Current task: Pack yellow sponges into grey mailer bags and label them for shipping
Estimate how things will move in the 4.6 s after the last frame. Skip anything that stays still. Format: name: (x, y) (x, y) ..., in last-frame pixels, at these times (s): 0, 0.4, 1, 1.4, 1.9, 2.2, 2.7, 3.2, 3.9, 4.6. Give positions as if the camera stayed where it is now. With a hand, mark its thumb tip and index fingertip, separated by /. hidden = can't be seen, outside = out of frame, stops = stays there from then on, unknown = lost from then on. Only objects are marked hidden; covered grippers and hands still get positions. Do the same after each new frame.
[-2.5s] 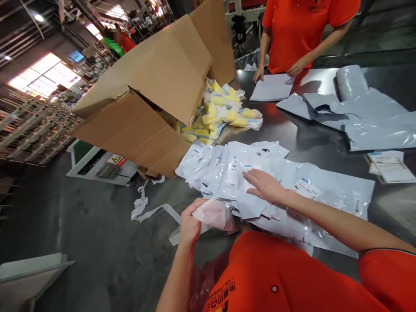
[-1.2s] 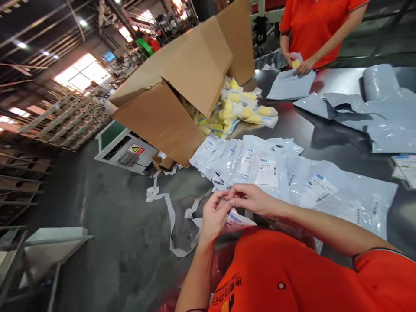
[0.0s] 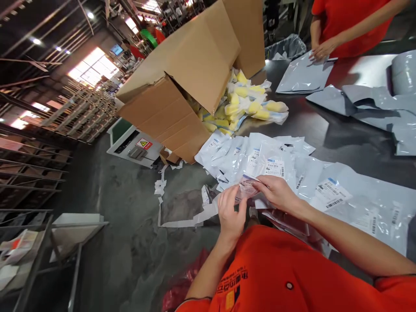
strip of shipping labels: (246, 190) (245, 200) (256, 190) (246, 184) (248, 183) (258, 180) (282, 198) (273, 207) (262, 210) (248, 213)
grey mailer bag: (272, 163) (272, 163) (274, 170) (275, 172) (276, 158) (271, 150) (256, 159) stops
grey mailer bag: (404, 137) (404, 137) (404, 137) (404, 137) (404, 137) (404, 137) (404, 137) (404, 137) outside (268, 166)
left hand: (241, 197)/(238, 185) (248, 198)/(241, 186) (255, 177)/(256, 177) (258, 163)/(256, 163) (262, 155)/(255, 156) (275, 158)/(267, 158) (272, 191)/(276, 193) (276, 204)/(280, 206) unknown
right hand: (254, 182)/(261, 192) (251, 197)/(256, 207) (281, 153)/(280, 145) (286, 154)/(293, 160) (314, 159)/(315, 170) (290, 168)/(290, 142) (300, 167)/(298, 154) (295, 187)/(291, 178) (409, 142)/(410, 138) (262, 203)/(256, 193)

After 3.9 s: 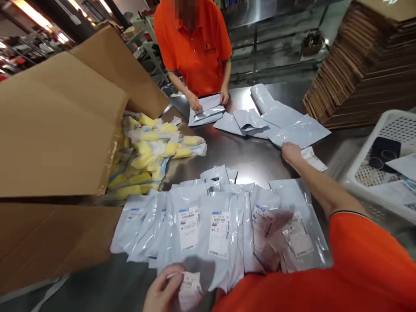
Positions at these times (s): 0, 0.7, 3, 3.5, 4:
strip of shipping labels: (208, 311) outside (182, 282) (174, 276) (187, 259)
grey mailer bag: (299, 133) (192, 245) (192, 245) (222, 209) (214, 203)
right hand: (284, 149)/(283, 144) outside/(193, 293) (191, 264)/(200, 262) (203, 183)/(203, 180) (242, 123)/(241, 125)

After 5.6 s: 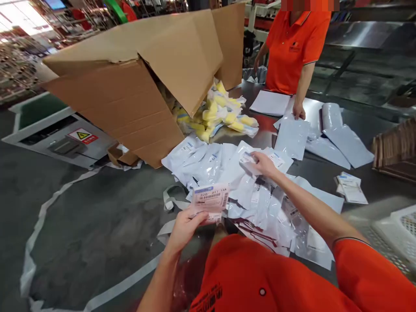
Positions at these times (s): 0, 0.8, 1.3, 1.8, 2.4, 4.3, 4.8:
strip of shipping labels: (210, 202) hidden hidden (182, 224) (243, 221) (247, 187) (212, 189)
grey mailer bag: (270, 163) (280, 160) stops
grey mailer bag: (292, 139) hidden hidden (274, 169) (268, 188) (268, 188) hidden
grey mailer bag: (351, 146) (351, 146) (351, 146) (351, 146) (351, 146) (329, 146) (274, 178)

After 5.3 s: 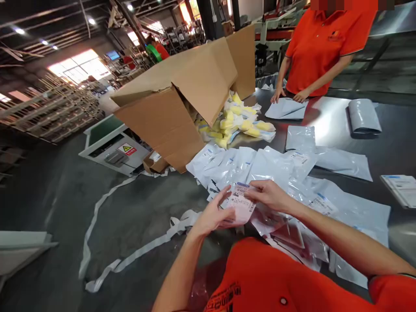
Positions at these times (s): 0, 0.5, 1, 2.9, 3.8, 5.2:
strip of shipping labels: (238, 205) (259, 209) (251, 208) hidden (216, 212) (272, 194)
grey mailer bag: (343, 163) (343, 163) (343, 163) (280, 169) hidden hidden
left hand: (238, 210)/(237, 194) (250, 222)/(249, 218) (257, 203)/(267, 207) unknown
right hand: (244, 193)/(255, 199) (292, 162)/(293, 162) (271, 176)/(270, 172) (263, 196)/(250, 171) (222, 209)/(224, 204) unknown

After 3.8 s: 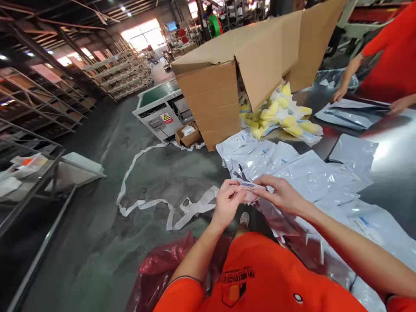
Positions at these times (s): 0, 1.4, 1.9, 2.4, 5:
strip of shipping labels: (247, 190) (304, 196) (296, 200) (286, 205) hidden
grey mailer bag: (354, 156) hidden (334, 141) (306, 173) (306, 173)
left hand: (246, 191)/(245, 191) (302, 203)/(299, 209) unknown

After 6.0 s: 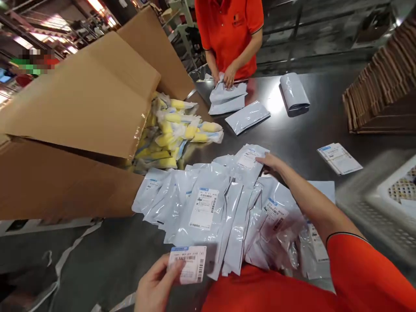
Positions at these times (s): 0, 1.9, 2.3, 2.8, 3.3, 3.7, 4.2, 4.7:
strip of shipping labels: (187, 264) (174, 279) (164, 294) (126, 278) (65, 293) (157, 281) outside outside
grey mailer bag: (248, 117) (248, 117) (248, 117) (209, 199) (112, 290) stops
left hand: (184, 256)/(184, 260) (167, 275)/(168, 284) (163, 286)/(162, 292) (117, 297)/(135, 280) (60, 306)/(88, 285) outside/(170, 310) outside/(141, 307) outside
right hand: (255, 158)/(261, 151) (185, 265)/(182, 244) (153, 274)/(173, 267) (185, 205)/(181, 186) unknown

